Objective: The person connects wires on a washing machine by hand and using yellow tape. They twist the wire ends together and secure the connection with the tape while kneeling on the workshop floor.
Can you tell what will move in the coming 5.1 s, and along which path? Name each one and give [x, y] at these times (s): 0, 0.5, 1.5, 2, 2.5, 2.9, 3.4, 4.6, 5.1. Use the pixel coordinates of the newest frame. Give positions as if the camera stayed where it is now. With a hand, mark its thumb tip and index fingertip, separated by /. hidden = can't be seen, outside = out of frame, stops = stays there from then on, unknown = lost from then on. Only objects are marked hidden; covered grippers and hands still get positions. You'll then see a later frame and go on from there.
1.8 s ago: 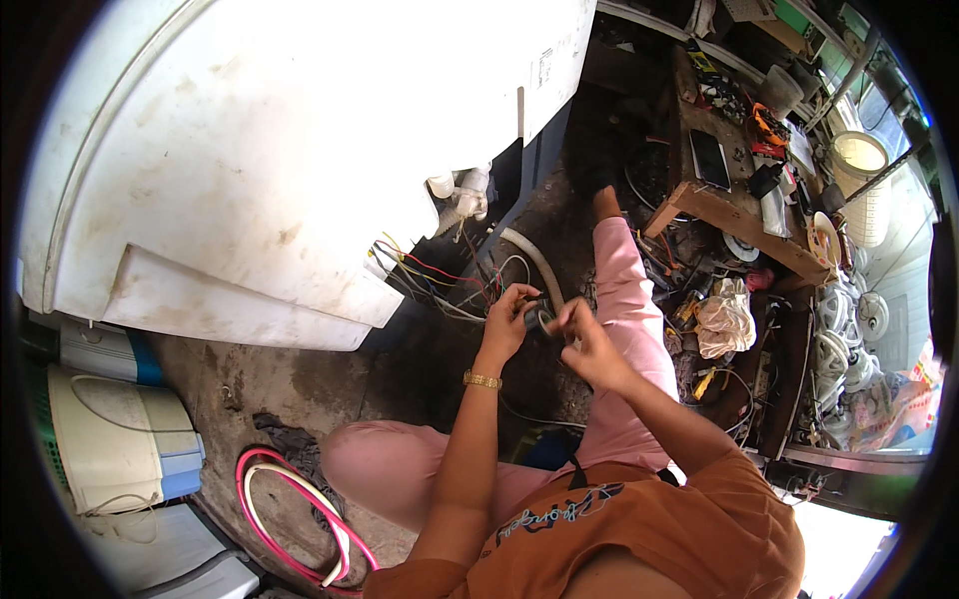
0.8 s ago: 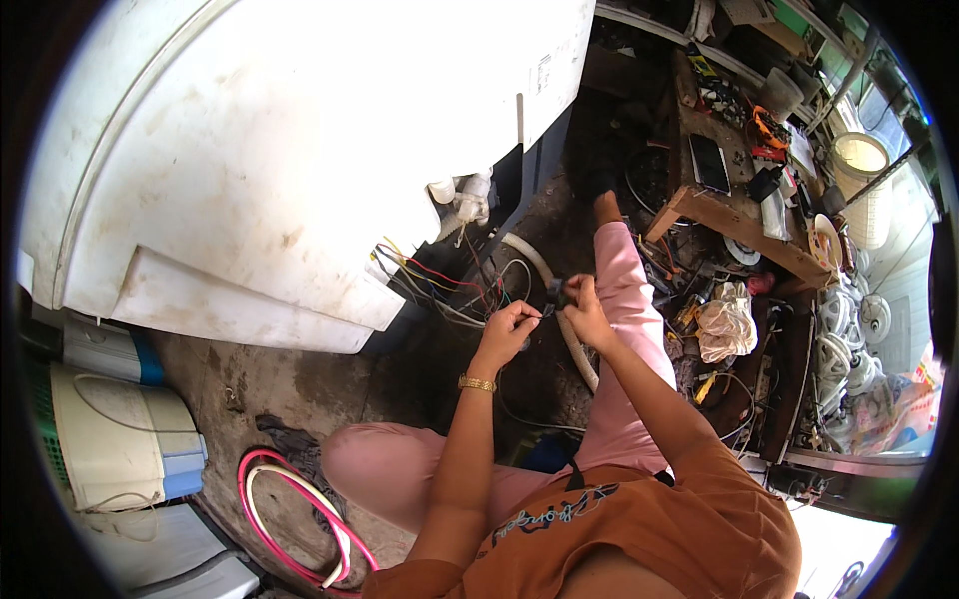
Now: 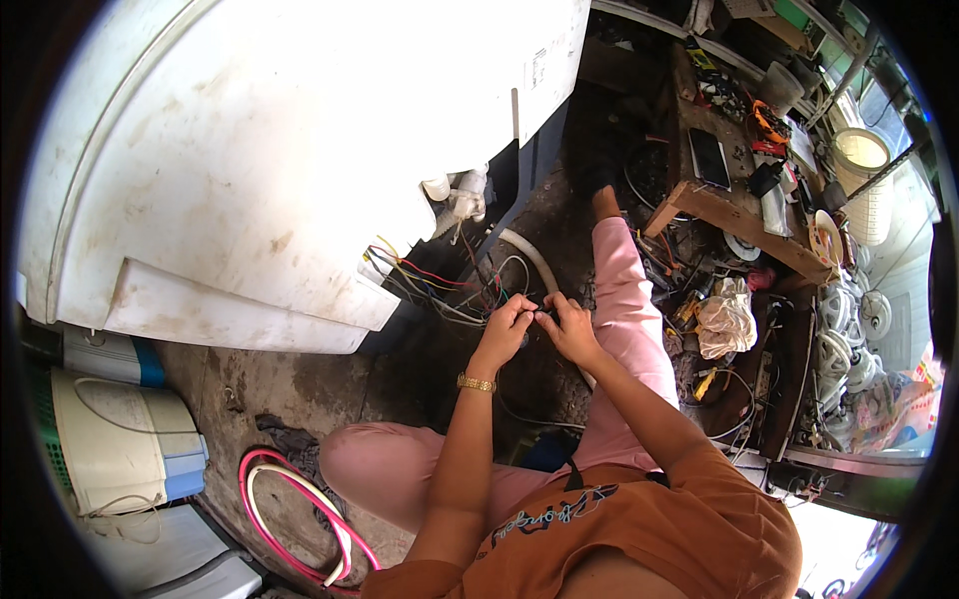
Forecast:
roll of black electrical tape: [551, 316] [546, 333] [550, 300] [544, 346] [536, 312] [550, 304] [549, 327] [576, 313] [552, 311]
left hand: [532, 314]/[532, 310] [530, 319]/[518, 315] [545, 303]/[548, 288] [545, 347]/[518, 330] [529, 310]/[520, 276] [541, 324]/[544, 302] [542, 316]/[540, 313] [539, 299]/[521, 281] [522, 285]/[528, 294]
right hand: [539, 316]/[548, 305] [544, 306]/[548, 311] [551, 329]/[553, 323] [550, 331]/[556, 324] [549, 328]/[556, 329] [549, 324]/[555, 316] [544, 342]/[551, 307] [551, 299]/[553, 307] [539, 306]/[544, 307]

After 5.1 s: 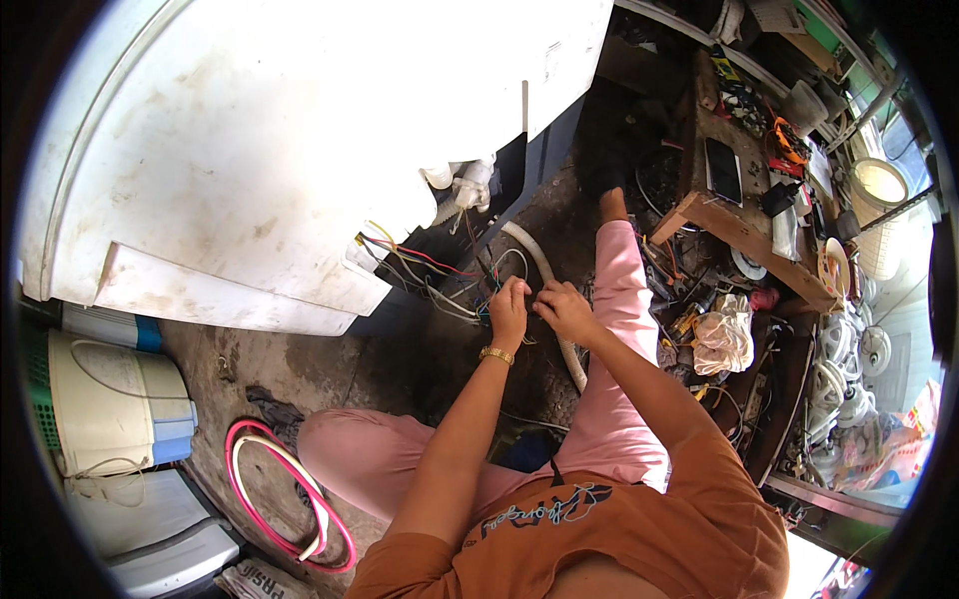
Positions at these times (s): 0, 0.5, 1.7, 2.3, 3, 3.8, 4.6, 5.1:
roll of black electrical tape: [548, 308] [561, 321] hidden [559, 355] [552, 333] hidden hidden [529, 283]
bundle of colored wires: [466, 288] [466, 287] [469, 300] [478, 304] [486, 300] [479, 298] [446, 303] [446, 304]
left hand: [521, 280]/[526, 289] [529, 311]/[528, 306] [537, 333]/[536, 327] [486, 362]/[491, 356] [532, 335]/[528, 331] [520, 325]/[517, 303] [498, 286]/[492, 274] [493, 279]/[489, 278]
right hand: [536, 302]/[542, 303] [537, 298]/[540, 311] [545, 331]/[552, 321] [564, 352]/[561, 327] [546, 349]/[550, 318] [514, 277]/[514, 269] [511, 293]/[510, 287] [525, 286]/[526, 282]

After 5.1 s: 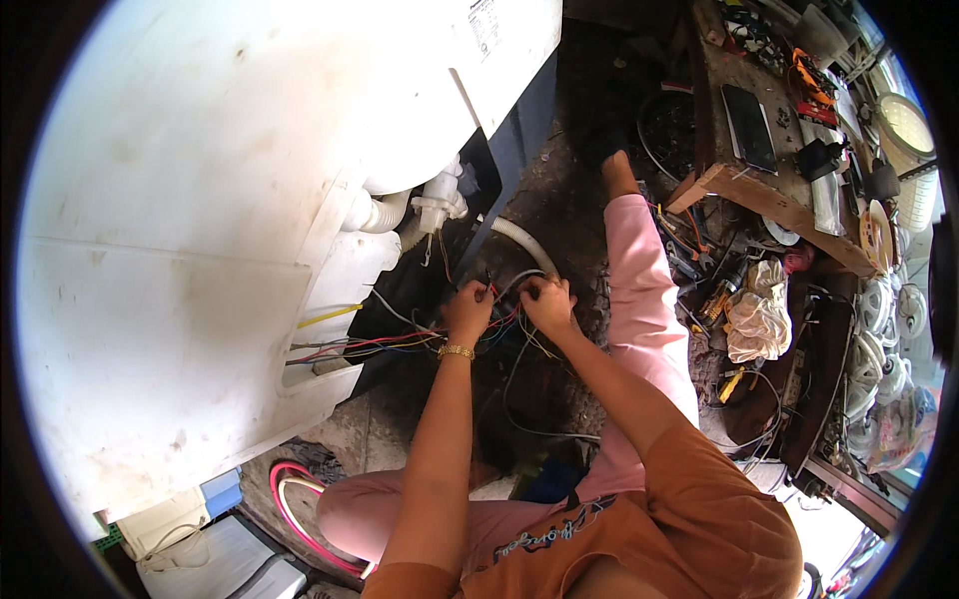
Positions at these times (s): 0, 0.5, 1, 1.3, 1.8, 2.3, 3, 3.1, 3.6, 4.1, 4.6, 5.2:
roll of black electrical tape: [530, 289] [503, 271] [506, 278] [553, 303] [568, 314] [559, 312] [545, 300] [548, 296] [561, 323] [561, 324] [553, 321] [542, 316]
bundle of colored wires: [442, 332] [425, 335] [469, 343] [429, 359] [445, 343] [447, 341] [443, 346] [444, 343] [449, 337] [447, 341] [446, 342] [456, 340]
left hand: [488, 294]/[484, 292] [474, 307]/[479, 302] [461, 326]/[451, 314] [531, 354]/[526, 333] [525, 341]/[530, 340] [535, 343]/[540, 352] [527, 341]/[530, 338] [525, 337]/[527, 333] [527, 338]/[522, 337] [531, 346]/[528, 335] [531, 343]/[534, 332] [538, 341]/[532, 330]
right hand: [526, 294]/[527, 289] [489, 307]/[490, 295] [498, 321]/[500, 307] [538, 342]/[544, 331] [543, 340]/[544, 324] [534, 343]/[533, 331] [532, 333]/[543, 327] [538, 325]/[543, 319] [546, 333]/[549, 309] [546, 320]/[548, 319] [552, 325]/[553, 307] [535, 334]/[537, 293]

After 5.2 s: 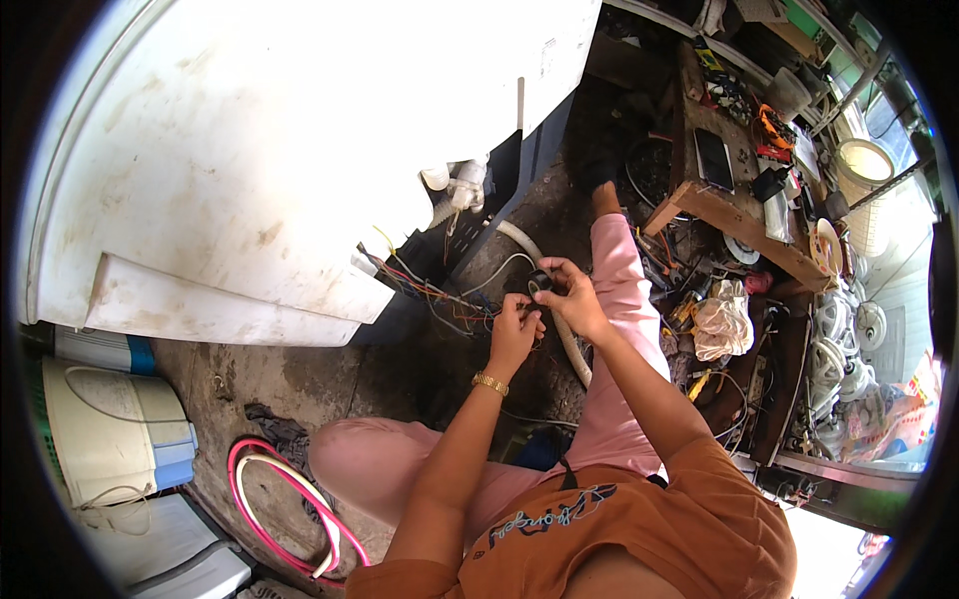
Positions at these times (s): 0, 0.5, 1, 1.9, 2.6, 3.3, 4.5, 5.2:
roll of black electrical tape: [541, 283] [548, 318] [558, 317] [542, 327] [539, 293] [553, 294] [548, 330] [536, 323]
left hand: [533, 311]/[528, 302] [530, 313]/[536, 314] [540, 319]/[543, 322] [527, 316]/[528, 310] [532, 330]/[534, 327] [543, 327]/[548, 324] [537, 319]/[537, 316] [530, 317]/[531, 313]
right hand: [534, 298]/[539, 264] [539, 329]/[545, 304] [546, 323]/[547, 310] [550, 348]/[554, 315] [548, 313]/[549, 283] [574, 308]/[573, 289] [577, 350]/[576, 322] [573, 341]/[569, 311]

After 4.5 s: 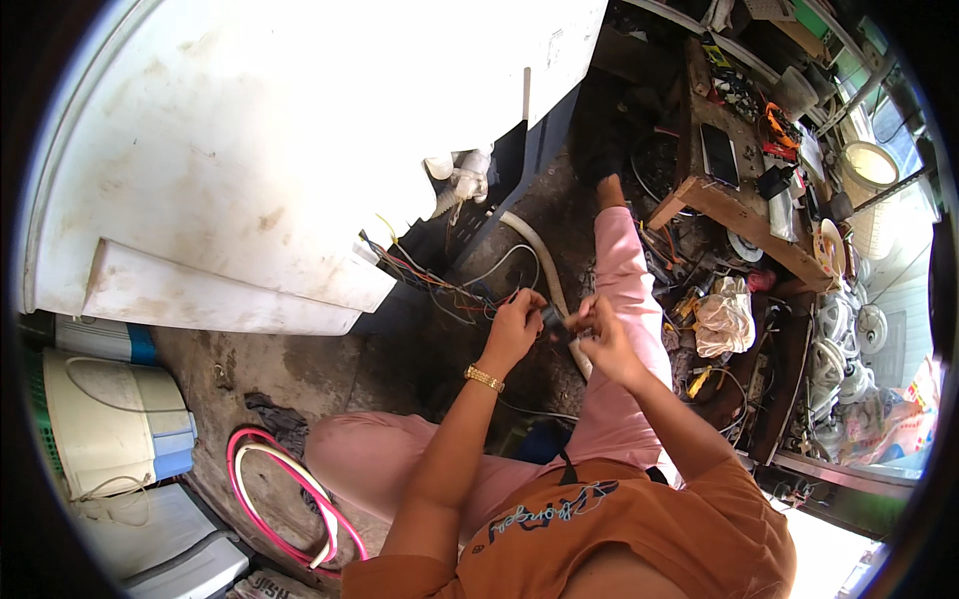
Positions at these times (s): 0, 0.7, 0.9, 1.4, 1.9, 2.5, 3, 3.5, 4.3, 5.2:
roll of black electrical tape: [553, 320] [541, 313] [564, 329] [537, 310] [543, 283] [554, 313] [553, 319] [527, 339] [539, 313] [535, 345]
left hand: [542, 309]/[542, 306] [535, 307]/[536, 303] [533, 307]/[535, 304] [531, 307]/[531, 304] [533, 313]/[531, 310] [535, 316]/[538, 313] [535, 320]/[532, 314] [551, 343]/[530, 330] [530, 325]/[508, 292] [544, 343]/[521, 327]
right hand: [581, 342]/[582, 313] [578, 333]/[575, 302] [585, 338]/[575, 316] [572, 340]/[564, 305] [558, 307]/[561, 265] [545, 318]/[552, 304] [546, 320]/[549, 310] [549, 325]/[548, 324] [556, 331]/[556, 329] [559, 329]/[562, 328]

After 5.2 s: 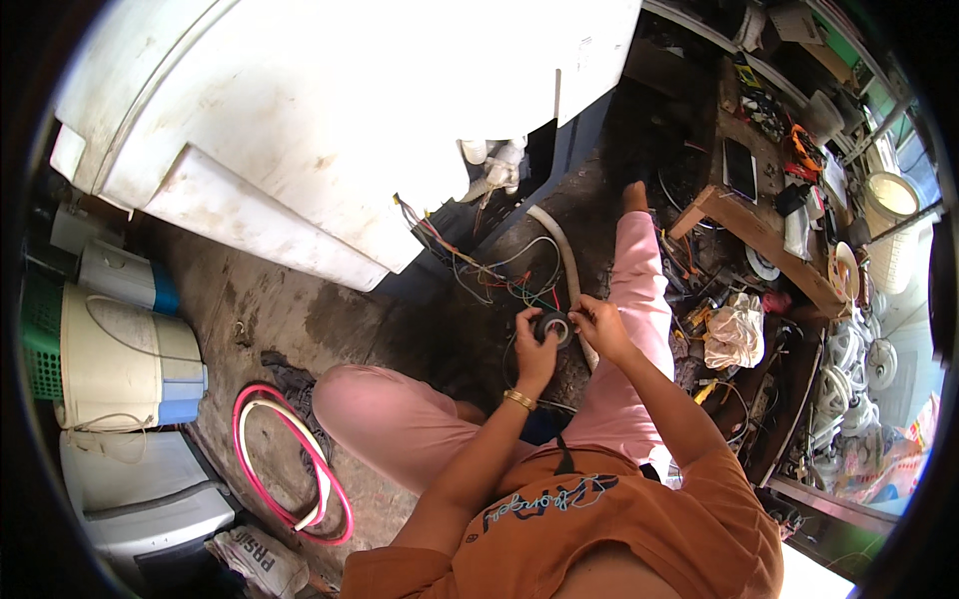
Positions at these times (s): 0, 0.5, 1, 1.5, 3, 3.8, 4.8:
roll of black electrical tape: [553, 329] [556, 283] [575, 307] [578, 324] [575, 329] [577, 329] hidden
left hand: [561, 328]/[543, 310] [570, 287]/[565, 266] [563, 305]/[563, 298] [566, 310]/[564, 308] [563, 290]/[552, 270] [552, 313]/[552, 303] [549, 315]/[551, 315]
right hand: [577, 316]/[580, 315] [572, 312]/[577, 308] [570, 308]/[577, 287] [567, 338]/[578, 307] [551, 307]/[551, 324] [559, 304]/[562, 319] [562, 320]/[558, 311]

